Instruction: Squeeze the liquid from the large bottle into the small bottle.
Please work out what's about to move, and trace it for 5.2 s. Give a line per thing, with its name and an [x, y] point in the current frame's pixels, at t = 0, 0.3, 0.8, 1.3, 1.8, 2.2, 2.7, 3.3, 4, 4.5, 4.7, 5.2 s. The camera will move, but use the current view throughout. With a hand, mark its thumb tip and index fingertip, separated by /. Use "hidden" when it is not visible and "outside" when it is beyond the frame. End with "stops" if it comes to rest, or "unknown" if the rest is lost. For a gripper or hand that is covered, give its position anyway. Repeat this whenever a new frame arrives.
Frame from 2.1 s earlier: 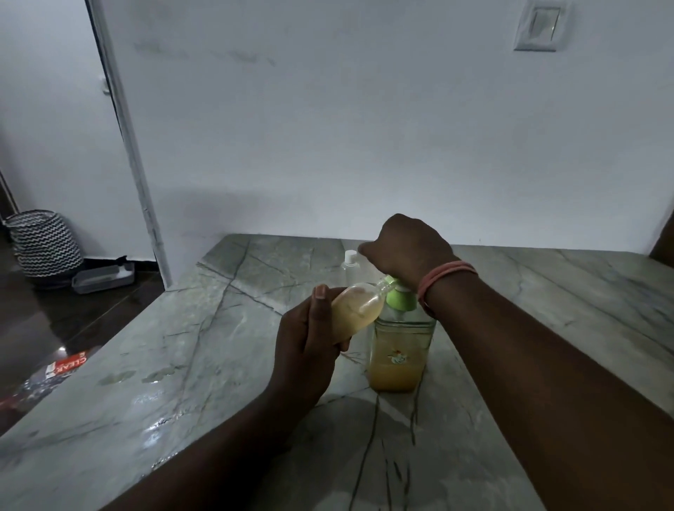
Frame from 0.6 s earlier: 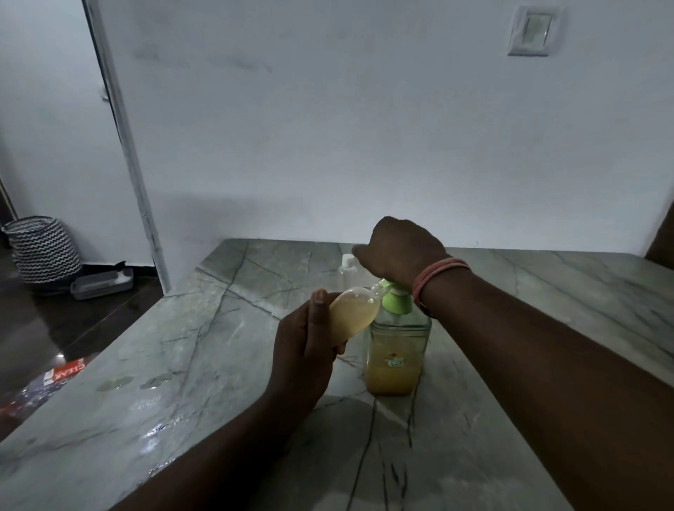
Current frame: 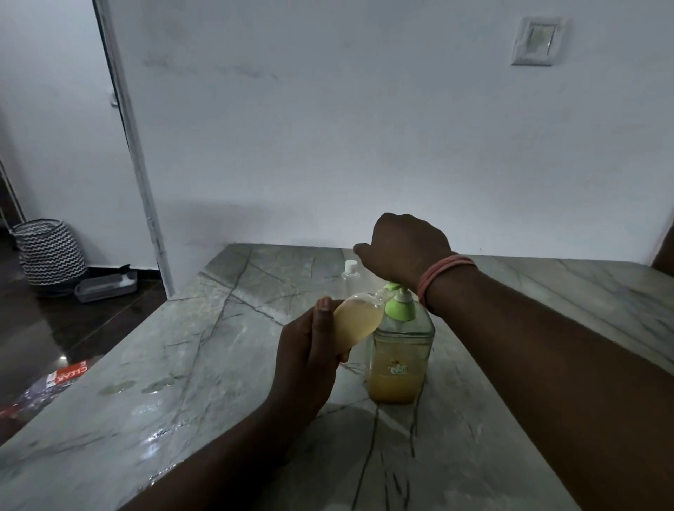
left hand: [325, 298]/[362, 302] [326, 298]/[363, 303] [327, 300]/[358, 311] [329, 299]/[358, 312] [328, 300]/[359, 315] [329, 301]/[357, 318] [329, 300]/[359, 316] [328, 299]/[362, 310] [330, 303]/[358, 321] stops

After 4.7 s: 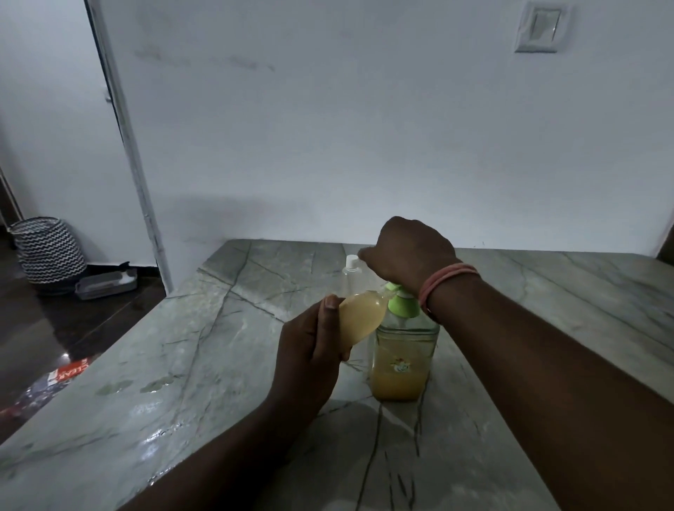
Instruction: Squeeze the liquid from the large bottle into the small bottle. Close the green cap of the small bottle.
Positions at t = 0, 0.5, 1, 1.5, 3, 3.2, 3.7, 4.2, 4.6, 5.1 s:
small oval bottle: [359, 317] [360, 318] [362, 318] [360, 323] [293, 290] [294, 291] [302, 295] [306, 298] stops
green cap: hidden hidden hidden hidden [331, 306] [327, 291] [306, 261] [310, 271] [305, 266] [306, 267]
left hand: [331, 296]/[364, 312] [332, 299]/[363, 316] [333, 302]/[359, 323] [344, 304]/[367, 313] [276, 285]/[299, 289] [284, 288]/[299, 279] [303, 300]/[313, 289] [310, 302]/[322, 300] stops
right hand: [367, 247]/[386, 254] [366, 249]/[386, 255] [363, 254]/[386, 257] [384, 192]/[401, 229] [321, 302]/[321, 289] [326, 300]/[323, 273] [315, 268]/[304, 242] [316, 289]/[313, 247] [302, 292]/[325, 253] [301, 292]/[324, 250]

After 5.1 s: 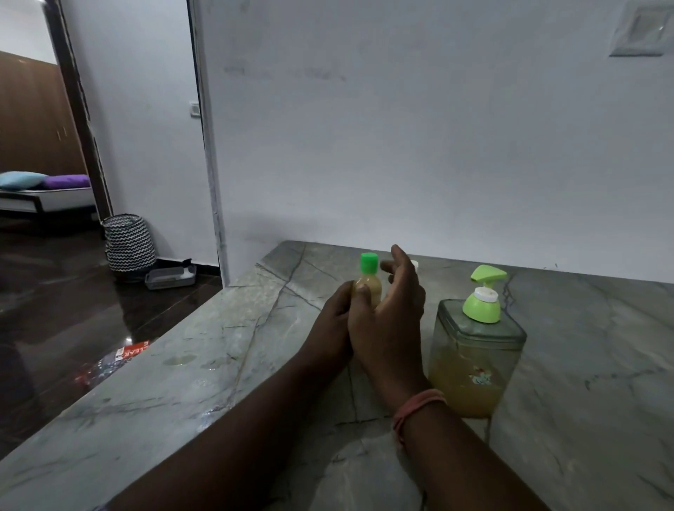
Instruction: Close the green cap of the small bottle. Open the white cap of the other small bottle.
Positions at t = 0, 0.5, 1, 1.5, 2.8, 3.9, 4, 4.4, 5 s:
small oval bottle: [369, 291] [386, 294] [387, 294] hidden [368, 307] [357, 279] [360, 280] [359, 284] [363, 288]
green cap: [369, 262] [383, 266] [387, 268] [405, 283] [378, 270] [364, 257] [367, 260] stops
left hand: [369, 300]/[379, 295] [370, 307]/[389, 293] [371, 301]/[391, 288] [379, 305]/[397, 288] [360, 296]/[380, 307] [336, 315]/[325, 273] [333, 316]/[322, 271] [334, 314]/[328, 276] [341, 306]/[347, 284]
right hand: [363, 287]/[390, 246] [375, 269]/[385, 258] [370, 263]/[388, 270] [380, 265]/[385, 281] [389, 265]/[367, 261] [346, 272]/[367, 266] [346, 272]/[370, 268] [345, 279]/[379, 269] [392, 282]/[416, 276]

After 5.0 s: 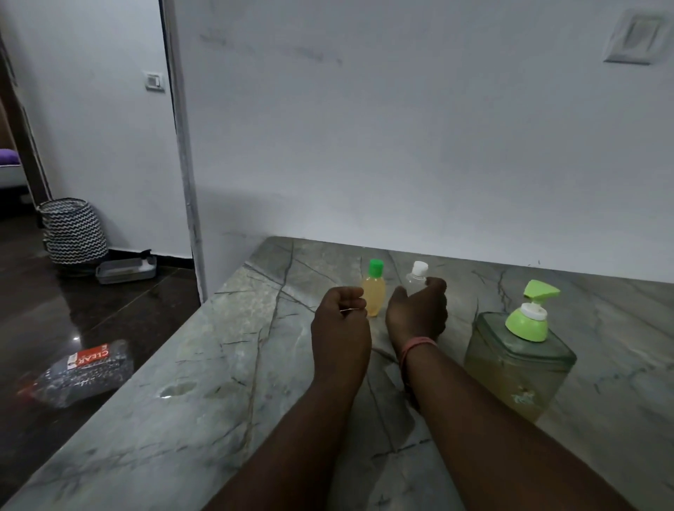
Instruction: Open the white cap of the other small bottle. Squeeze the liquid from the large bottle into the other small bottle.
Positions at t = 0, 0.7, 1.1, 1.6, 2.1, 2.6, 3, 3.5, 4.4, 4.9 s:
small clear cylindrical bottle: [415, 288] [373, 311] [387, 321] [375, 319] [380, 331] [379, 325] [379, 322] [368, 312] [386, 310] [441, 333]
white cap: [419, 269] [378, 275] [418, 304] [404, 298] [413, 310] [402, 303] [406, 302] [412, 325] [409, 345] hidden
left hand: [357, 317]/[364, 294] [357, 286]/[378, 299] [373, 300]/[396, 330] [359, 294]/[384, 327] [363, 303]/[386, 329] [361, 304]/[381, 324] [362, 303]/[384, 326] [341, 275]/[381, 312] [383, 300]/[397, 303] [439, 318]/[445, 327]
right hand: [403, 287]/[427, 281] [408, 305]/[396, 288] [406, 292]/[403, 303] [397, 296]/[406, 284] [399, 300]/[398, 294] [409, 302]/[401, 287] [406, 300]/[398, 289] [407, 322]/[408, 308] [459, 224]/[461, 224] [491, 263]/[478, 301]

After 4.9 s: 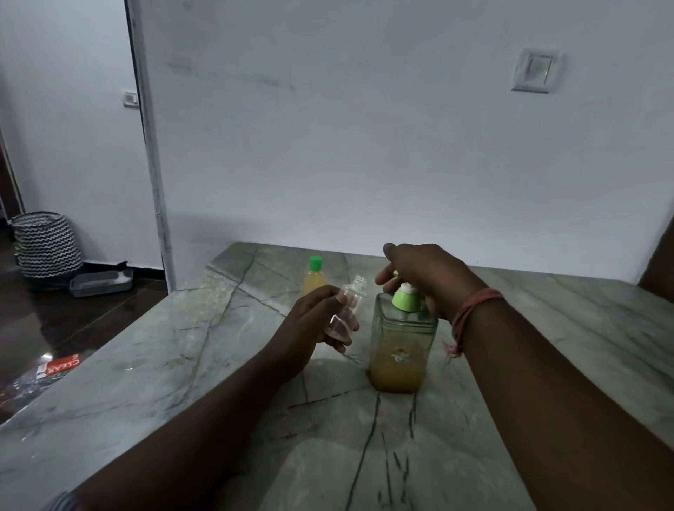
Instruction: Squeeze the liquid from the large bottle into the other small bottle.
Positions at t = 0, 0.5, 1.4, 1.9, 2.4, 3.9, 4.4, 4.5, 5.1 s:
small clear cylindrical bottle: [348, 309] [353, 311] [358, 313] [357, 315] [356, 316] [359, 316] stops
left hand: [343, 295]/[354, 305] [356, 300]/[363, 307] [355, 291]/[365, 299] [353, 292]/[366, 301] [352, 292]/[363, 305] [353, 294]/[364, 304] [354, 292]/[365, 305] [354, 293]/[365, 305] [360, 291]/[374, 301]
right hand: [388, 252]/[377, 282] [373, 230]/[372, 276] [366, 245]/[372, 262] [376, 237]/[375, 258] [373, 241]/[372, 261] [371, 236]/[375, 266] [363, 235]/[372, 253] [364, 237]/[371, 256] [369, 237]/[375, 261]

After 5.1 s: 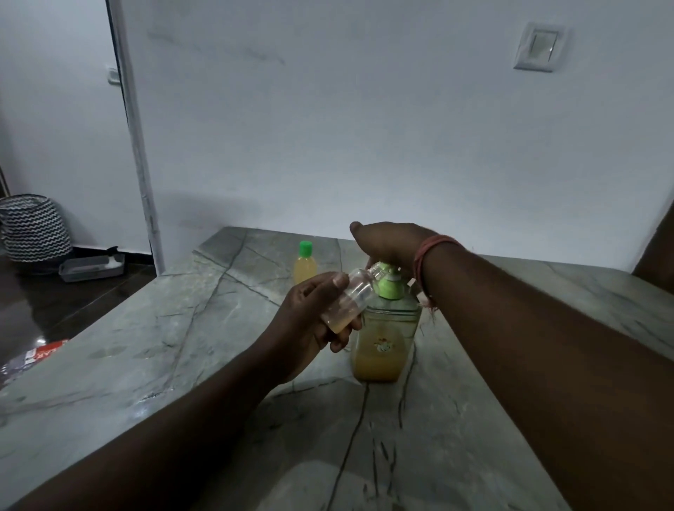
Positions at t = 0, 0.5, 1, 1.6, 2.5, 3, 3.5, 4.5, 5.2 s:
right hand: [359, 220]/[366, 246] [357, 216]/[367, 242] [358, 215]/[368, 238] [355, 219]/[364, 242] [363, 217]/[366, 242] [358, 216]/[365, 242] [359, 218]/[367, 243] [356, 222]/[362, 248] [348, 234]/[357, 244]

